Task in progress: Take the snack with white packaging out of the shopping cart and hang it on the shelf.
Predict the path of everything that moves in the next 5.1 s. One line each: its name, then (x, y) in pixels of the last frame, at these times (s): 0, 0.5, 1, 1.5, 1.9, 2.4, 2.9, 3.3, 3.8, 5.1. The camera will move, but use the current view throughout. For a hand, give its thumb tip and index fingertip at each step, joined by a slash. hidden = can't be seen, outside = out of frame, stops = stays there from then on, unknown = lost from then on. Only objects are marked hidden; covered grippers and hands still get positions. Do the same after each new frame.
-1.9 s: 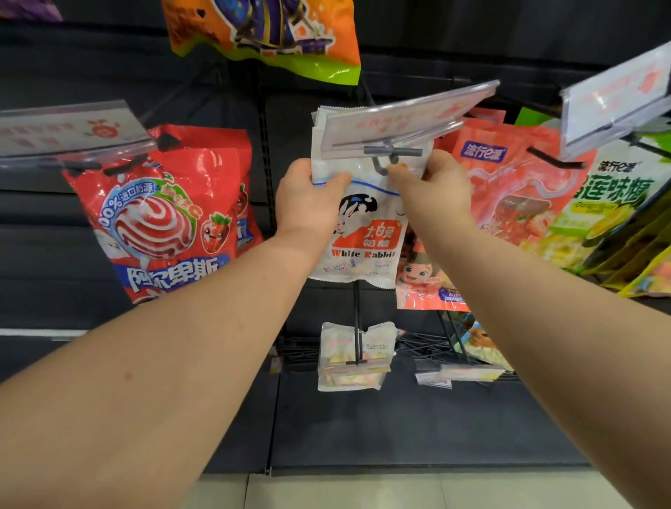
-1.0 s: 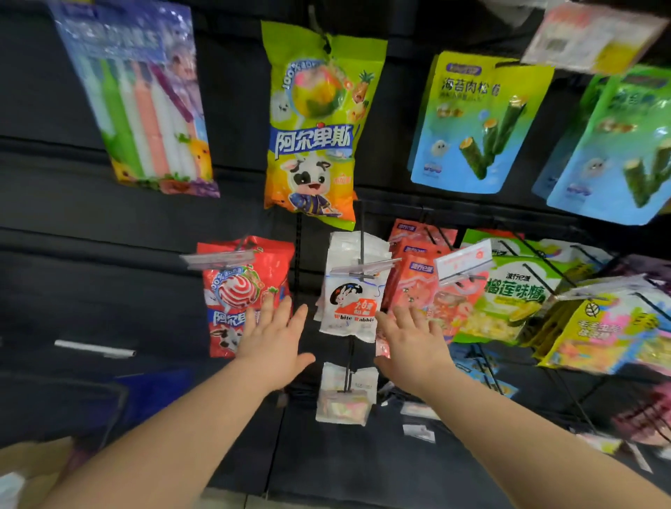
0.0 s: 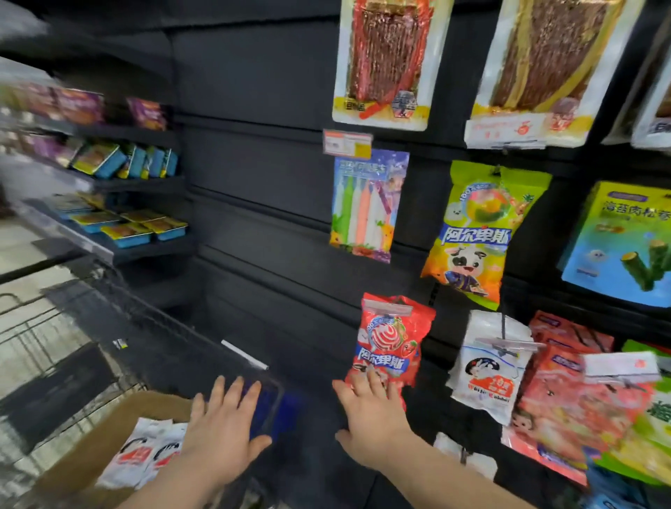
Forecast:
white White Rabbit candy bag: (134, 452) (134, 452) (134, 452) (134, 452) (134, 452) (134, 452) (138, 452) (138, 456) (134, 451) (255, 417)
white White Rabbit candy bag: (168, 453) (168, 453) (168, 453) (168, 453) (168, 453) (168, 453) (173, 454) (174, 460) (170, 459) (289, 492)
left hand: (274, 426)/(257, 369) (117, 433)/(113, 377) (83, 417)/(78, 373) (123, 402)/(123, 367) (139, 410)/(142, 385) (126, 435)/(136, 413) (143, 451)/(137, 436) (146, 435)/(134, 440) (137, 430)/(134, 440) (264, 392)/(260, 402)
right hand: (338, 423)/(335, 372) (186, 430)/(197, 383) (164, 404)/(170, 370) (178, 392)/(185, 363) (180, 409)/(192, 380) (162, 437)/(182, 420) (173, 447)/(195, 436) (184, 435)/(190, 441) (190, 438)/(186, 444) (327, 480)/(315, 485)

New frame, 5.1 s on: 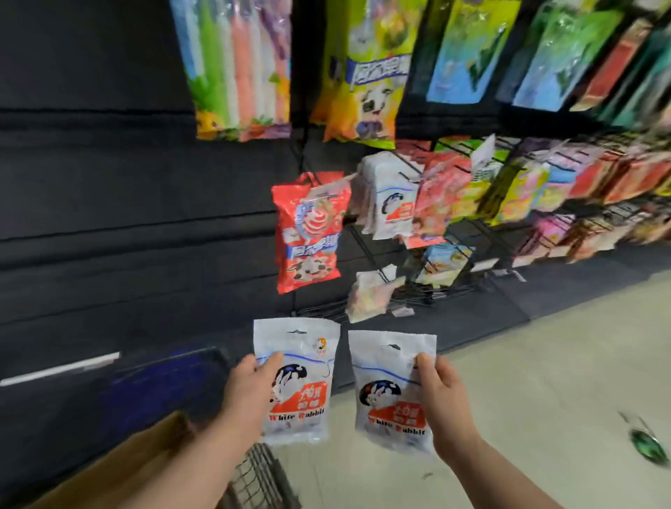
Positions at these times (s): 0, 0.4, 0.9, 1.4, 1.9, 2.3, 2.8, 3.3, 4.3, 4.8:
white White Rabbit candy bag: (297, 380) (470, 369) (479, 321) (440, 253) (394, 245) (384, 244) (383, 241) (396, 243) (411, 218) (407, 214)
white White Rabbit candy bag: (393, 390) (575, 390) (574, 330) (514, 249) (446, 229) (421, 217) (416, 214) (405, 196) hidden hidden
left hand: (282, 354)/(284, 365) (461, 341)/(457, 347) (471, 293)/(467, 301) (431, 229)/(429, 237) (384, 223)/(383, 226) (374, 224)/(375, 225) (373, 222)/(375, 222) (388, 224)/(385, 229) (403, 201)/(400, 206) (399, 196)/(398, 202)
right hand: (419, 353)/(406, 366) (607, 356)/(597, 371) (603, 298)/(593, 308) (536, 218)/(525, 232) (459, 200)/(450, 210) (433, 190)/(426, 202) (424, 186)/(423, 196) (419, 182)/(418, 187) (426, 184)/(424, 187) (420, 180)/(419, 193)

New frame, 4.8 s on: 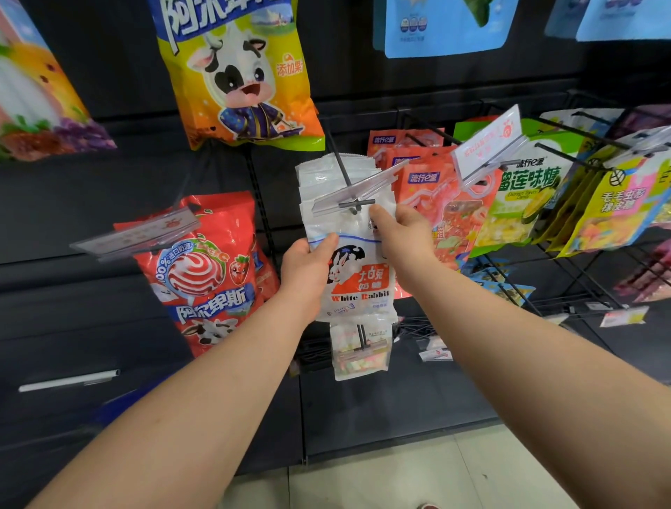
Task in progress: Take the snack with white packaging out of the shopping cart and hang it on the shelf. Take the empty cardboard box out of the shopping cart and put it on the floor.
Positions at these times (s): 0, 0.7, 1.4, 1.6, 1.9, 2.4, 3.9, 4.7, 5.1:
white White Rabbit candy bag: (352, 260) (351, 250) stops
left hand: (334, 231)/(335, 241) (329, 245)/(322, 242) (330, 234)/(314, 228) (325, 255)/(300, 227) (313, 299)/(292, 244) (266, 411)/(222, 326) outside outside outside
right hand: (372, 203)/(372, 224) (369, 216)/(372, 226) (366, 208)/(374, 212) (374, 241)/(388, 225) (385, 294)/(395, 250) (381, 389)/(378, 319) outside outside outside

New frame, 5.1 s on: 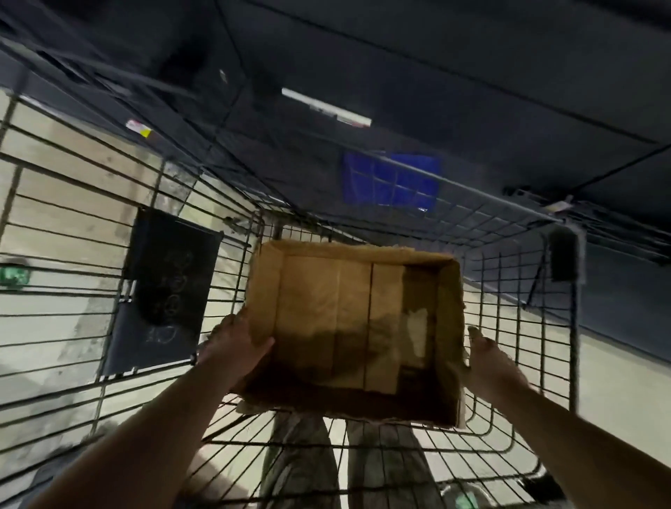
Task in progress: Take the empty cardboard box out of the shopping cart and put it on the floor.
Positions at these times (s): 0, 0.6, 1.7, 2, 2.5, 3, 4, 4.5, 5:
open brown cardboard box: (353, 331) (353, 330) (535, 445) outside outside outside outside outside outside
left hand: (273, 339)/(245, 311) (280, 316)/(263, 317) (376, 323)/(338, 262) outside unknown
right hand: (446, 354)/(465, 334) (430, 343)/(452, 337) outside outside unknown

